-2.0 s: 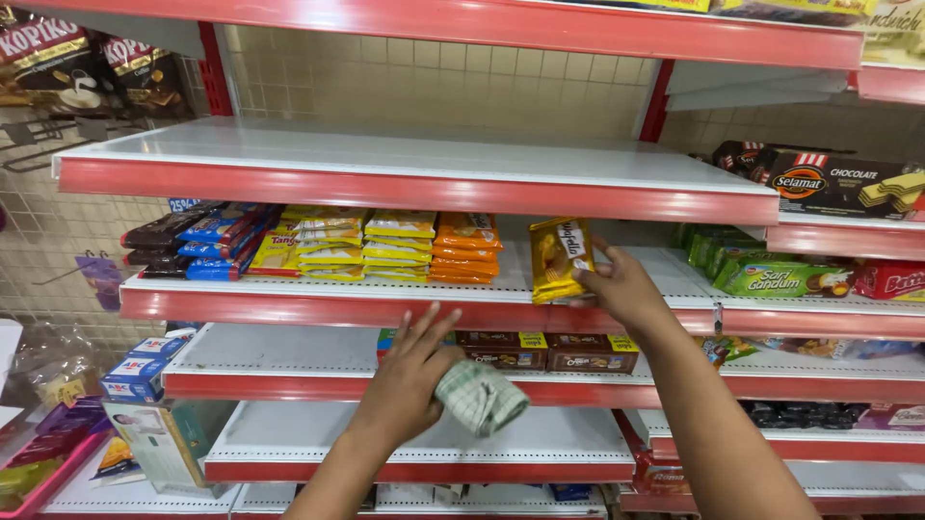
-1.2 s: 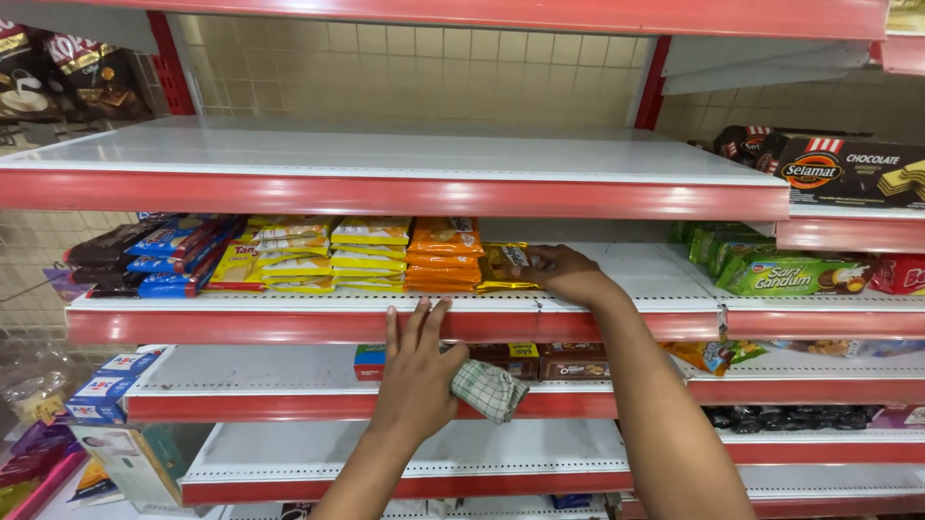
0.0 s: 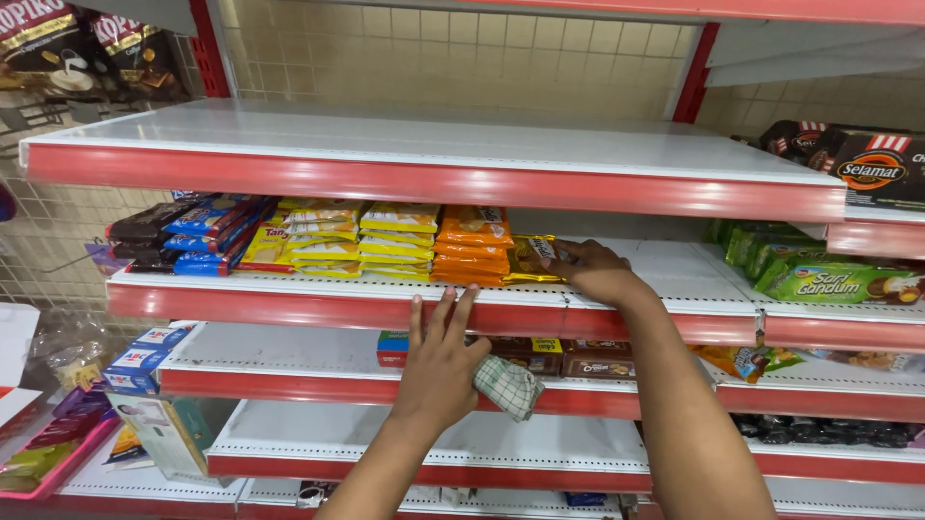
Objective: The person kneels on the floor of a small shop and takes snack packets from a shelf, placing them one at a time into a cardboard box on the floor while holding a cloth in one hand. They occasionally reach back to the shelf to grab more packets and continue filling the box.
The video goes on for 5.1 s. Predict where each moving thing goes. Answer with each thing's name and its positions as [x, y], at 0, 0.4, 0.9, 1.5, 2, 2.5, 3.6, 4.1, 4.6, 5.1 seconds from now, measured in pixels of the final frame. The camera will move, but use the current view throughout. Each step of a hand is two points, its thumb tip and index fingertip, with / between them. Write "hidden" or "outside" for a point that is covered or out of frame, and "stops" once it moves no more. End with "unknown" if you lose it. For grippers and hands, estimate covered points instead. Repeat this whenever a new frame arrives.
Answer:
green checked cloth: [507, 387] [506, 388] [506, 390] [544, 483] outside hidden outside outside outside outside
left hand: [465, 378]/[480, 359] [467, 376]/[478, 363] [467, 378]/[479, 365] [506, 497]/[513, 461] outside outside outside outside outside outside
right hand: [542, 264]/[557, 245] [542, 259]/[561, 241] [544, 255]/[559, 245] [641, 459]/[607, 421] outside outside outside outside outside outside

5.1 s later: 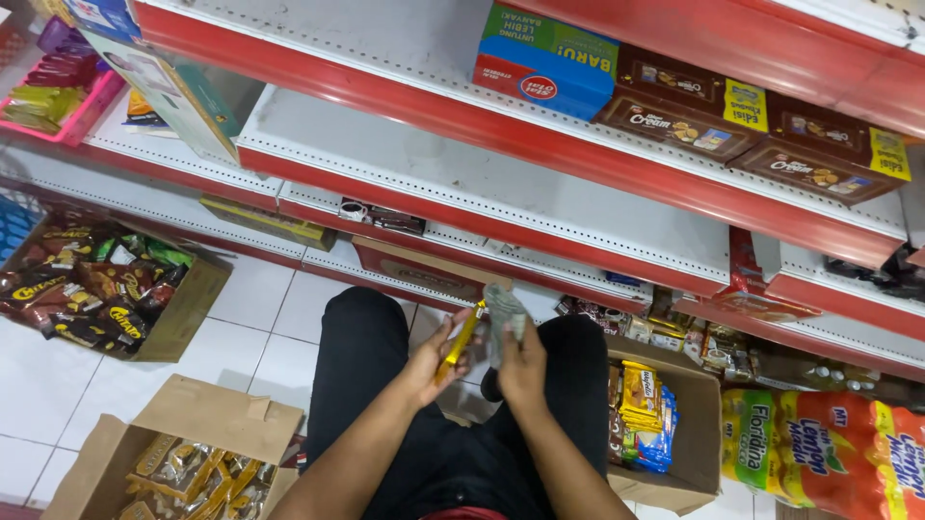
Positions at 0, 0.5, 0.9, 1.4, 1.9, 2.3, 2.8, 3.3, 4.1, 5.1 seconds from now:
green checked cloth: [503, 318] [439, 415] [500, 384] [542, 321] [740, 137] [746, 157] [757, 136] [759, 141] [758, 143] [504, 364]
yellow Wafello wafer packet: [461, 339] [436, 321] [501, 332] [654, 287] outside outside outside outside outside outside
left hand: [446, 319]/[473, 313] [422, 301]/[429, 293] [475, 339]/[474, 308] [538, 321]/[534, 302] [699, 136]/[730, 107] [729, 143]/[764, 99] [710, 137]/[760, 91] [704, 140]/[754, 100] [703, 148]/[758, 102] [502, 356]/[488, 336]
right hand: [506, 324]/[509, 302] [454, 419]/[443, 397] [512, 370]/[503, 348] [661, 342]/[669, 309] outside outside outside outside outside [543, 371]/[553, 334]

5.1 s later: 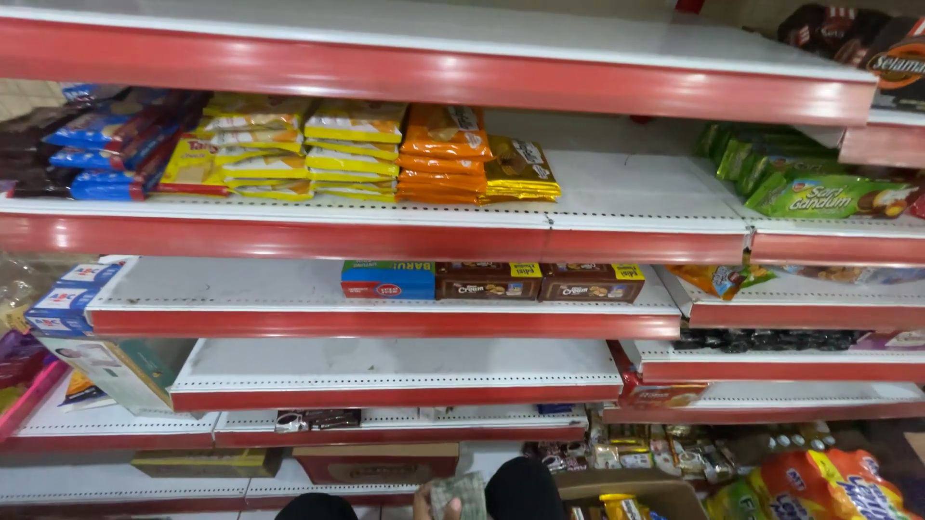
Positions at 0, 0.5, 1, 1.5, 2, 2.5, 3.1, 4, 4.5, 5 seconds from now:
green checked cloth: [460, 498] [551, 438] [571, 434] [569, 434] [479, 415] [423, 444] [432, 473] [396, 517] [439, 436] outside
yellow Wafello wafer packet: [622, 508] [622, 508] [613, 490] [617, 501] [618, 462] [400, 470] [391, 477] [393, 473] [383, 478] [367, 471]
left hand: [454, 491]/[438, 475] [565, 442]/[532, 404] [573, 440]/[563, 401] [578, 437]/[561, 405] [477, 414]/[477, 411] [399, 464]/[401, 455] [388, 476]/[394, 466] [368, 460]/[394, 463] [353, 457]/[401, 456] [336, 456]/[372, 455]
right hand: [479, 485]/[482, 446] [576, 465]/[558, 444] [609, 501]/outside [618, 503]/outside [627, 480]/[628, 469] [425, 464]/[426, 468] [430, 480]/[423, 472] [424, 512]/[393, 511] [450, 455]/[446, 424] outside/[392, 513]

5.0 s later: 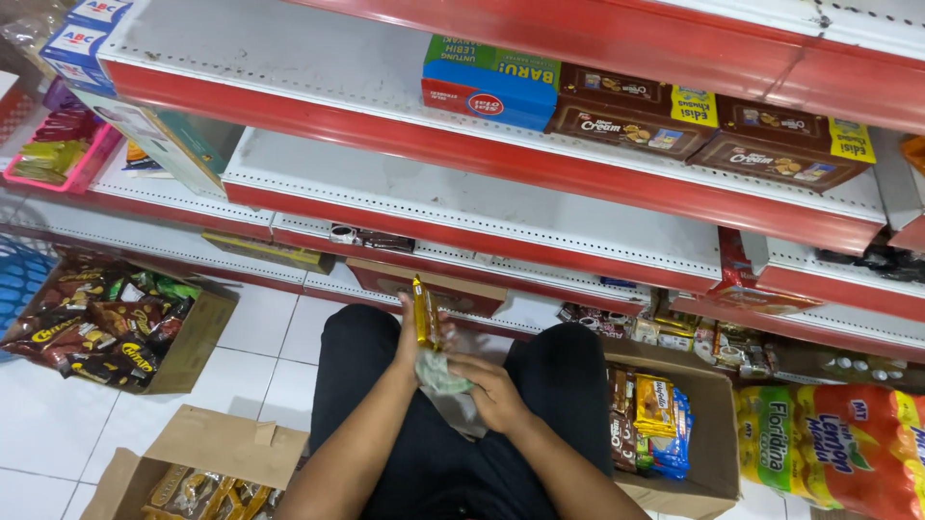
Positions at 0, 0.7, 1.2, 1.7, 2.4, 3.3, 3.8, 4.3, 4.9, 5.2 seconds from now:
green checked cloth: [441, 376] [462, 353] [480, 294] [533, 118] hidden hidden hidden [600, 284] [660, 393] [655, 363]
yellow Wafello wafer packet: [425, 315] [463, 305] [544, 265] outside outside outside outside outside hidden hidden
left hand: [400, 296]/[431, 302] [445, 318]/[470, 315] [464, 279]/[480, 270] [571, 135]/[548, 23] [560, 103]/outside [559, 101]/outside [561, 105]/outside [596, 258]/[600, 195] [660, 395]/[672, 352] [651, 350]/[652, 334]
right hand: [469, 381]/[447, 361] [481, 350]/[469, 327] [558, 288]/[553, 276] outside outside outside outside [689, 292]/[699, 229] [684, 397]/[681, 391] [642, 420]/[643, 430]

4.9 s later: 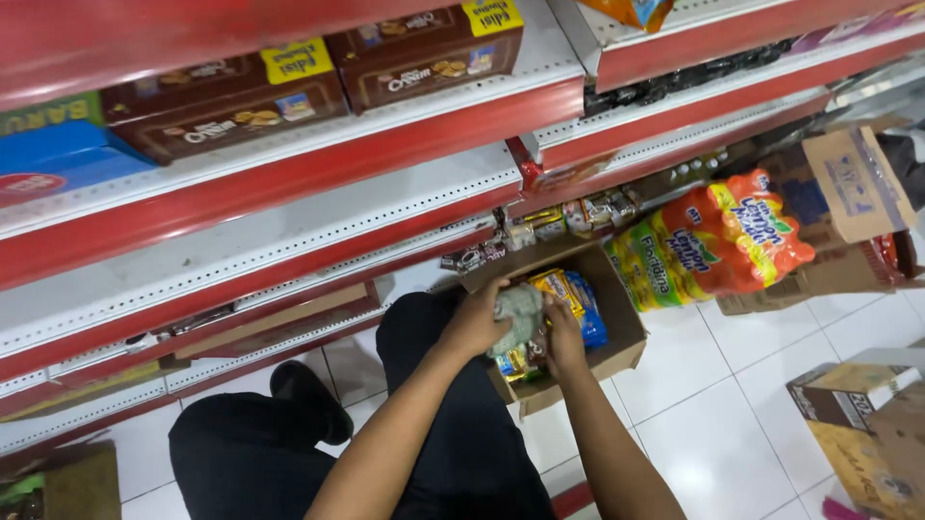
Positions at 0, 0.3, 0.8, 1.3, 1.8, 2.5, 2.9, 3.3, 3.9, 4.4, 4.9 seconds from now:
green checked cloth: [517, 318] [499, 295] [482, 281] [484, 256] [336, 334] [313, 327] [334, 328] [339, 345] [324, 360] [328, 363] [313, 367]
yellow Wafello wafer packet: [558, 292] [558, 292] [538, 293] [555, 283] [389, 300] [241, 396] [266, 408] [231, 410] [242, 428] [235, 435] [246, 423]
left hand: [510, 326]/[503, 281] [490, 286]/[485, 269] [474, 264]/[476, 269] [470, 259]/[468, 259] [312, 345]/[322, 339] [284, 377]/[291, 353] [319, 379]/[330, 362] [294, 379]/[288, 356] [324, 378]/[317, 355] [313, 377]/[314, 358] [286, 370]/[311, 358]
right hand: [542, 306]/[541, 299] [544, 324]/[550, 331] [531, 325]/[541, 315] [551, 307]/[551, 318] [406, 315]/[398, 301] [339, 329]/[330, 341] [338, 338]/[332, 344] [332, 338]/[335, 329] [331, 364]/[336, 346] [339, 362]/[347, 345] [313, 412]/[323, 363]

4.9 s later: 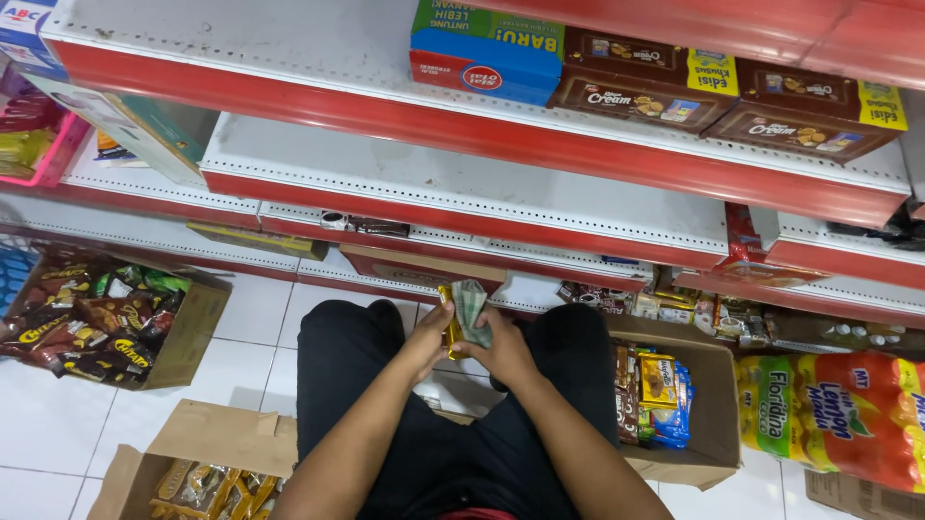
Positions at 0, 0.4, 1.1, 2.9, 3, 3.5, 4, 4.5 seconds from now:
green checked cloth: [471, 311] [490, 284] [513, 300] hidden hidden [649, 77] [637, 95] [644, 98]
yellow Wafello wafer packet: [449, 321] [470, 331] [437, 305] hidden [696, 200] outside outside outside
left hand: [447, 302]/[460, 304] [453, 304]/[471, 316] [425, 294]/[434, 296] unknown
right hand: [455, 346]/[479, 312] [501, 313]/[496, 288] [518, 320]/[522, 298] unknown

